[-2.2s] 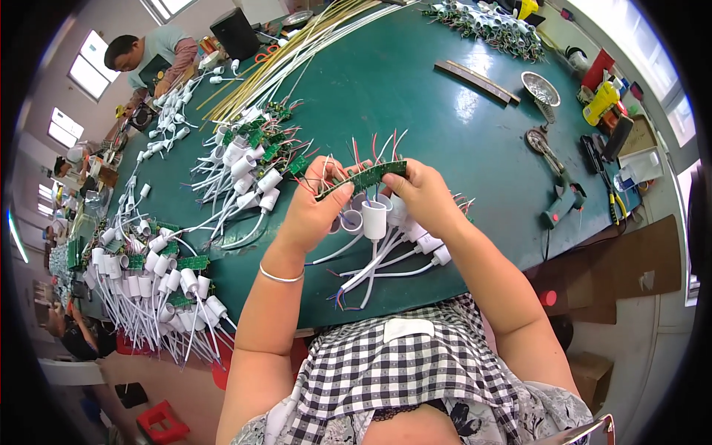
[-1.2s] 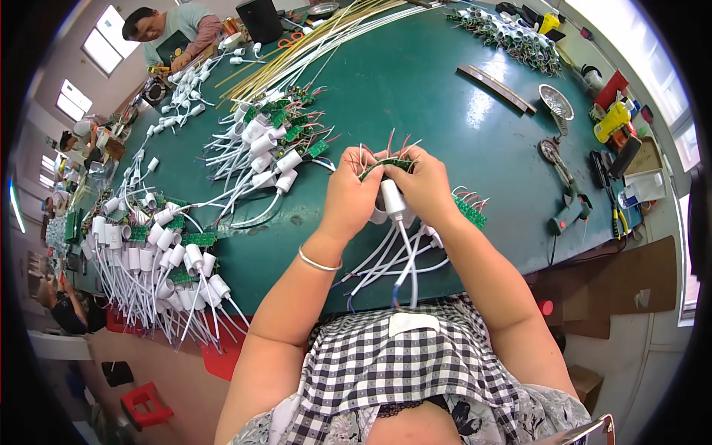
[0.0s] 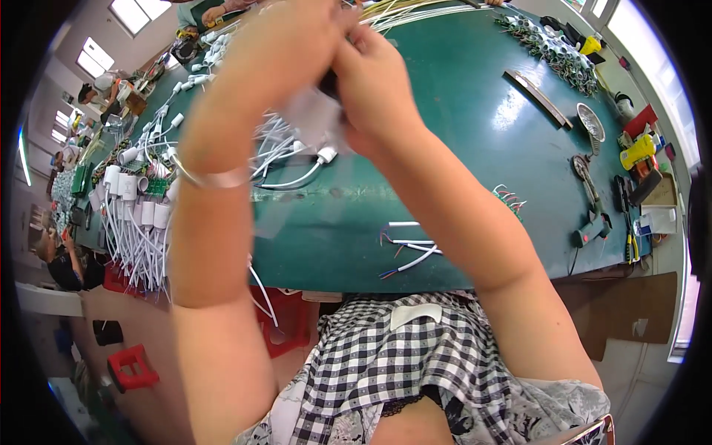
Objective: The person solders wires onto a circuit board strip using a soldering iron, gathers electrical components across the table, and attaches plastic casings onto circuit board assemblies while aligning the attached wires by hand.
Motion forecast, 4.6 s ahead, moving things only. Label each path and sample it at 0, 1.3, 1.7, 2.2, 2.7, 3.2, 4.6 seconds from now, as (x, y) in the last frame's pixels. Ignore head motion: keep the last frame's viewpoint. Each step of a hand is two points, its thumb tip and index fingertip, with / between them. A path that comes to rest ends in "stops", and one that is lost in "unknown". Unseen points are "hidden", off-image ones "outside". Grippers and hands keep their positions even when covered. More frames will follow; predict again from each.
short green circuit board strip with four white casings and wires: (506, 204) (507, 224) (492, 220) (468, 219) (411, 210) (357, 186) hidden
left hand: (355, 20)/outside (492, 203)/(476, 186) (477, 202)/(476, 188) (453, 190)/(464, 185) (401, 179)/(411, 170) (356, 147)/(361, 141) (94, 161)/(89, 170)
right hand: (321, 26)/(313, 33) (509, 233)/(521, 231) (481, 200)/(473, 186) (458, 201)/(445, 185) (400, 192)/(400, 183) (340, 167)/(339, 162) (421, 151)/(417, 129)

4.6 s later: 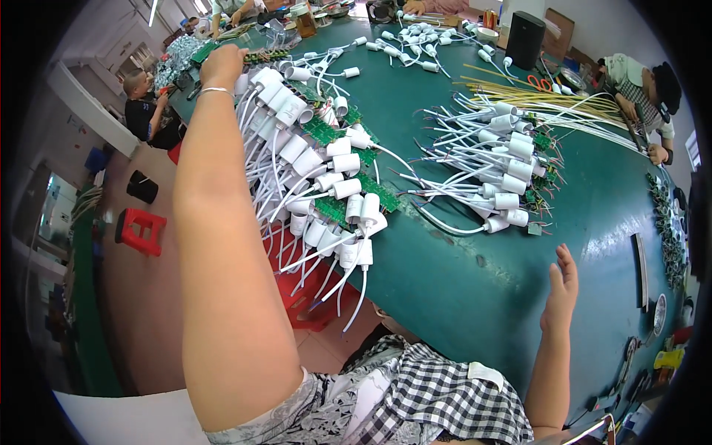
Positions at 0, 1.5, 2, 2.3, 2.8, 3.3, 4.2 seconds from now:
long green circuit board strip with white casings and wires: (263, 65) (525, 357) (521, 352) (517, 361) (509, 358) stops
left hand: (246, 51)/(233, 55) (526, 319)/(528, 314) (463, 281)/(478, 260) (526, 334)/(532, 310) (513, 330)/(509, 320) (511, 331)/(513, 323) (512, 332)/(506, 322)
right hand: (555, 267)/(561, 246) (544, 312)/(535, 311) (549, 294)/(544, 298) (541, 311)/(542, 313) (581, 342)/(583, 326) (598, 329)/(596, 325) (551, 344)/(548, 341)

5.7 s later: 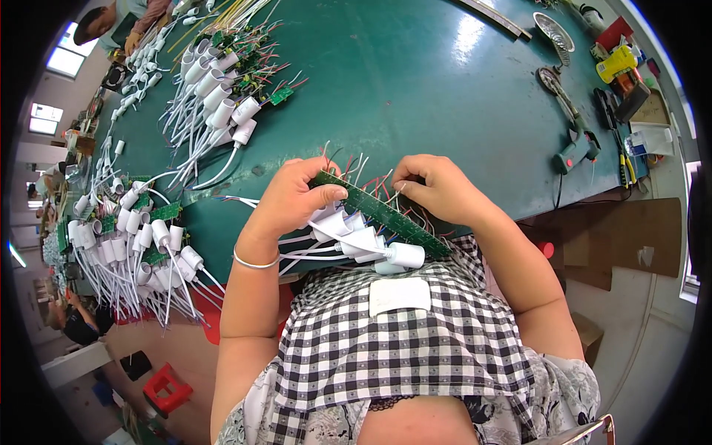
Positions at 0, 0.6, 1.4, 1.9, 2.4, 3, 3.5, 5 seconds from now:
left hand: (345, 191)/(333, 185) (346, 203)/(337, 193) (340, 225)/(335, 203) (342, 227)/(337, 205) (342, 217)/(333, 198) (343, 195)/(334, 189) (334, 193)/(334, 184) (328, 194)/(327, 185)
right hand: (400, 188)/(399, 185) (372, 234)/(373, 203) (388, 226)/(395, 233) (395, 227)/(396, 232) (401, 224)/(403, 221) (400, 239)/(402, 213) (444, 227)/(439, 185) (456, 263)/(459, 238)

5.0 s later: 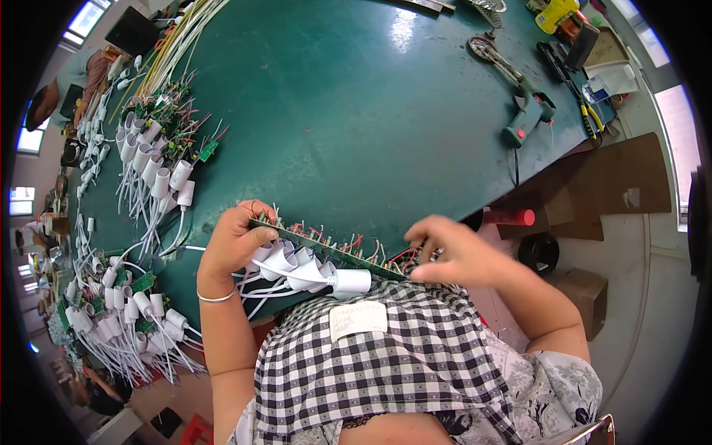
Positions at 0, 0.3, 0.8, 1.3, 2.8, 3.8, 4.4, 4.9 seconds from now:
long green circuit board strip with white casings and wires: (320, 256) (321, 258) (321, 255) (324, 249) (286, 193) (264, 179) (258, 185) (270, 177)
left hand: (273, 234)/(271, 226) (274, 236)/(270, 227) (275, 232)/(274, 225) (284, 225)/(280, 220) (230, 199)/(236, 164) (243, 181)/(243, 145) (233, 184)/(239, 158) (252, 176)/(258, 150)
right hand: (413, 274)/(414, 244) (396, 272)/(401, 264) (427, 263)/(417, 232) (426, 192)/(435, 202) (331, 143)/(340, 125) (271, 132)/(276, 131) (260, 156)/(267, 150) (275, 156)/(278, 142)

